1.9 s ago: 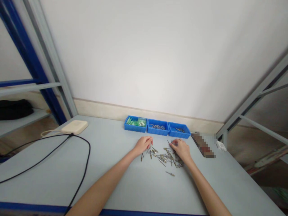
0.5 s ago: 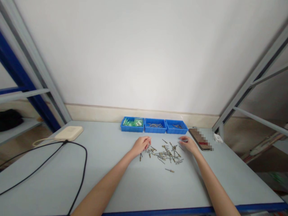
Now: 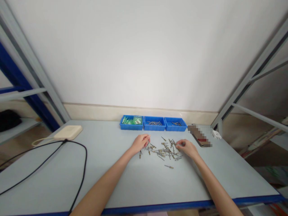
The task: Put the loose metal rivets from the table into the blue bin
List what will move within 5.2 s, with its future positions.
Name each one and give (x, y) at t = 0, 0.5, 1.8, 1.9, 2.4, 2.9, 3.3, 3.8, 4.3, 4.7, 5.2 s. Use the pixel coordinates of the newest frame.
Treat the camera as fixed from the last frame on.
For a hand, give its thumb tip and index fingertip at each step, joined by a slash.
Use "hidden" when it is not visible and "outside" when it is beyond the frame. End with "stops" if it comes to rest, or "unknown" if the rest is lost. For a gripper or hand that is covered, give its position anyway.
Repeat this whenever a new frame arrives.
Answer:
metal rivet: hidden (178, 143) (154, 140) stops
small white plastic sleeve: (148, 137) (148, 138) (152, 141) (152, 141) (154, 140) stops
left hand: (151, 136)/(149, 143) (150, 138)/(149, 144) (154, 140)/(151, 146) (154, 140)/(151, 147) (155, 140)/(152, 146) (154, 138)/(151, 144) stops
right hand: (177, 146)/(177, 145) (178, 143)/(178, 143) (156, 140)/(153, 140) (156, 142)/(153, 141) (157, 142)/(156, 138) (160, 139)/(158, 142) stops

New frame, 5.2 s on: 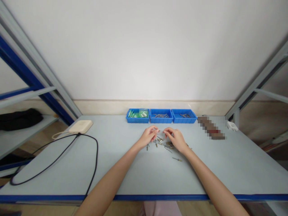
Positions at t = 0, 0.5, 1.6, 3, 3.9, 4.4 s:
metal rivet: hidden hidden (184, 142) (159, 131) (162, 132) (162, 132)
right hand: (164, 131)/(164, 135) (164, 132)/(164, 137) (186, 142)/(187, 141) (162, 132)/(161, 133) (165, 131)/(166, 138) (165, 130)/(167, 138)

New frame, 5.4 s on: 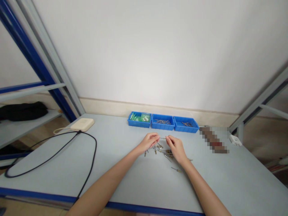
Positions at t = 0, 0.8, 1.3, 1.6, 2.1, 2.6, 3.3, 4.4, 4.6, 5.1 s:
metal rivet: (163, 138) (163, 138) (163, 141) (185, 123) hidden hidden hidden hidden hidden hidden
metal rivet: hidden hidden hidden hidden (179, 143) (178, 142) (163, 138) stops
small white plastic sleeve: (159, 138) (159, 138) (160, 141) (152, 130) (155, 132) (156, 134) (160, 138) stops
left hand: (161, 136)/(158, 142) (162, 136)/(159, 142) (163, 139)/(158, 147) (153, 128)/(156, 140) (156, 131)/(157, 141) (158, 133)/(158, 143) (160, 139)/(160, 143) (162, 140)/(157, 147) (162, 139)/(158, 146) (161, 137)/(157, 143)
right hand: (166, 137)/(167, 146) (166, 138)/(165, 142) (166, 142)/(167, 147) (187, 122)/(191, 129) (181, 146)/(181, 144) (181, 144)/(180, 142) (166, 138)/(166, 140) (166, 140)/(168, 146) (166, 140)/(168, 146) (166, 141)/(165, 144)

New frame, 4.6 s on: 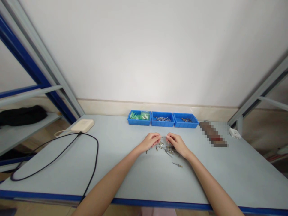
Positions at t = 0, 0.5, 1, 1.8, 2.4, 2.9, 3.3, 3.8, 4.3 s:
metal rivet: (164, 137) (163, 136) (163, 136) (162, 137) (171, 130) hidden hidden hidden hidden
metal rivet: hidden hidden hidden hidden hidden (172, 135) (172, 134) (160, 134) (161, 135)
small white plastic sleeve: (160, 136) (159, 136) (160, 136) (159, 137) (157, 131) (156, 131) (155, 130) (155, 131) (158, 134)
left hand: (162, 136)/(158, 143) (161, 134)/(158, 140) (161, 135)/(159, 140) (161, 134)/(157, 143) (159, 130)/(159, 142) (158, 129)/(158, 139) (157, 129)/(158, 140) (159, 131)/(157, 137) (160, 134)/(157, 140)
right hand: (166, 136)/(168, 143) (166, 137)/(165, 141) (166, 137)/(165, 140) (165, 136)/(166, 144) (171, 128)/(170, 134) (192, 131)/(187, 130) (174, 135)/(174, 134) (163, 134)/(162, 135) (165, 135)/(164, 136)

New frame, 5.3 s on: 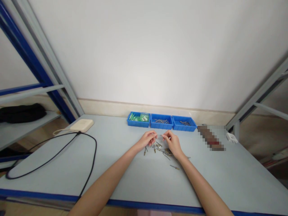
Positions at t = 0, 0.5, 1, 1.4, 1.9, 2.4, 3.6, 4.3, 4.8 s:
metal rivet: hidden hidden hidden hidden hidden (158, 143) (161, 138) stops
small white plastic sleeve: (156, 135) (157, 136) (157, 135) (155, 132) (151, 131) (153, 133) (157, 137) stops
left hand: (158, 134)/(156, 139) (158, 134)/(156, 139) (159, 135)/(158, 139) (157, 131)/(156, 140) (154, 129)/(153, 137) (154, 130)/(154, 137) (159, 136)/(156, 143) stops
right hand: (163, 135)/(163, 138) (163, 134)/(163, 139) (164, 134)/(163, 137) (168, 129)/(169, 136) (173, 133)/(177, 137) (162, 143)/(162, 144) (164, 137)/(164, 142) stops

